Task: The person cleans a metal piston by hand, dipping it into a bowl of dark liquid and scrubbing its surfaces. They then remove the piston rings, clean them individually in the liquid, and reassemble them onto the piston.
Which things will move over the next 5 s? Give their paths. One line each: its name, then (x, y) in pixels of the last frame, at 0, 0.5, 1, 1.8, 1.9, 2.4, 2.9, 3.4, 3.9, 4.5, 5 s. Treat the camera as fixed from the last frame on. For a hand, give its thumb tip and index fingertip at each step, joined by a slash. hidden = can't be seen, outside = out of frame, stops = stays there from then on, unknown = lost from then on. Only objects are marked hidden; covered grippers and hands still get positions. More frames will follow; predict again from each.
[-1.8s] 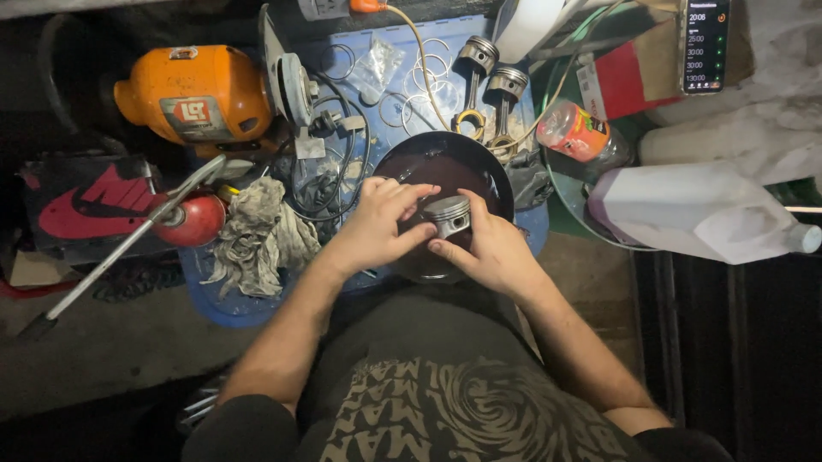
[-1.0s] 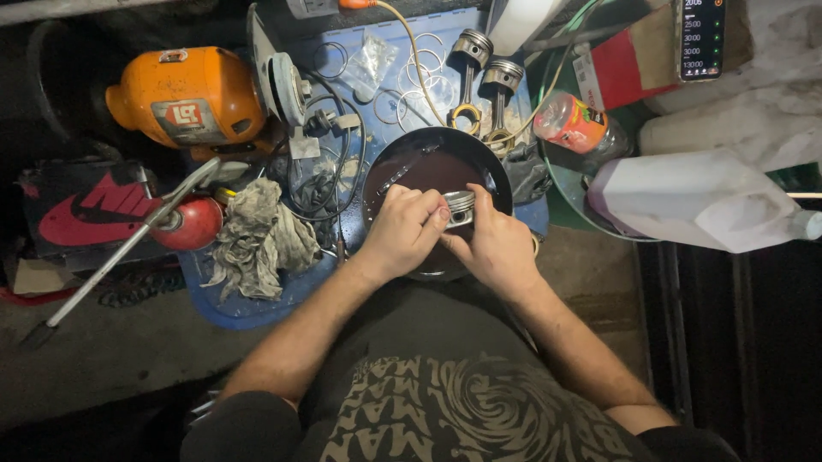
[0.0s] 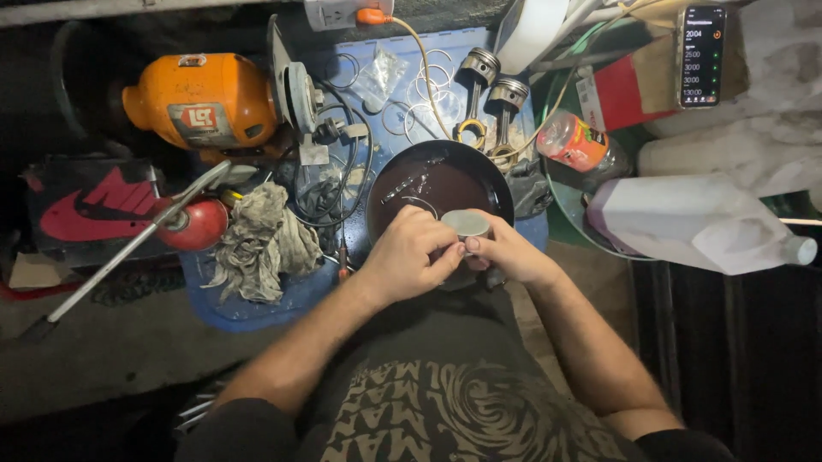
silver piston with connecting rod: (465, 230) (470, 238) (474, 237) (495, 241) (498, 242) (510, 236) (511, 238) (518, 240) (486, 228) (476, 229) (483, 234)
thin metal piston ring: (414, 217) (421, 219) (413, 217) (392, 197) (395, 201) (401, 200) (405, 200) (411, 197) (413, 198) (414, 214) (423, 223)
left hand: (462, 247)/(448, 259) (460, 257)/(450, 269) (458, 258)/(441, 273) (446, 242)/(438, 243) (449, 244)/(437, 248) (433, 229)/(428, 231) (446, 227)/(443, 228) (467, 229)/(463, 231) (469, 244)/(462, 247) (472, 242)/(453, 258) (479, 249)/(464, 261)
right hand: (460, 242)/(445, 229) (460, 250)/(456, 240) (457, 246)/(461, 244) (482, 243)/(476, 240) (490, 240)/(479, 237) (506, 235)/(486, 230) (505, 253)/(486, 236) (548, 245)/(478, 218) (504, 233)/(480, 215) (493, 233)/(463, 210) (481, 240)/(459, 220)

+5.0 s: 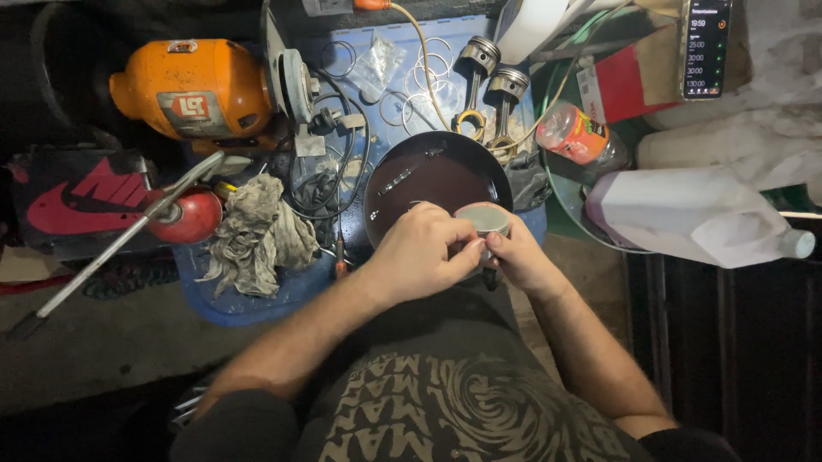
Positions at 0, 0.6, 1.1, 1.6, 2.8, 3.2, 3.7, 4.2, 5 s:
silver piston with connecting rod: (483, 227) (485, 240) (486, 233) (475, 224) (484, 242) (484, 242) (482, 243) (479, 243) (513, 232)
thin metal piston ring: (423, 217) (416, 226) (415, 214) (414, 214) (421, 224) (425, 227) (413, 231) (392, 228) (386, 213)
left hand: (480, 243)/(464, 256) (485, 268)/(463, 281) (472, 254)/(450, 266) (477, 236)/(458, 255) (484, 260)/(460, 276) (481, 262)/(463, 274) (465, 263)/(456, 278) (458, 264)/(448, 276) (454, 250)/(447, 245)
right hand: (481, 234)/(458, 213) (489, 258)/(461, 226) (490, 250)/(471, 227) (490, 223)/(460, 203) (485, 244)/(456, 228) (486, 250)/(457, 222) (472, 258)/(458, 225) (463, 256)/(460, 220) (522, 250)/(495, 202)

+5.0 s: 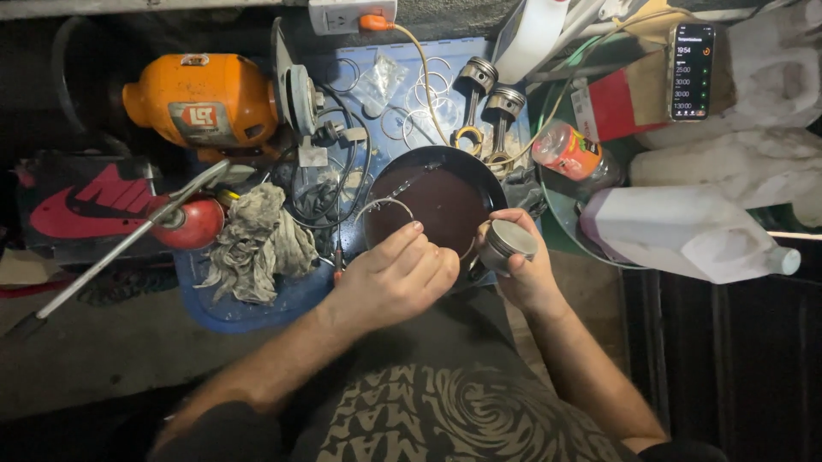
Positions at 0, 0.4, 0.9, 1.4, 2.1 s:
silver piston with connecting rod: (507, 245) (517, 240) (519, 238) (498, 240) (483, 242)
thin metal piston ring: (385, 223) (406, 220) (419, 218) (414, 201) (399, 208)
left hand: (450, 260)/(444, 256) (431, 240)/(428, 241) (440, 247)/(433, 251) (492, 276)/(477, 217) (458, 245)/(451, 247)
right hand: (517, 262)/(491, 216) (536, 239)/(506, 208) (545, 232)/(509, 210) (538, 233)/(487, 210) (477, 255)/(477, 212)

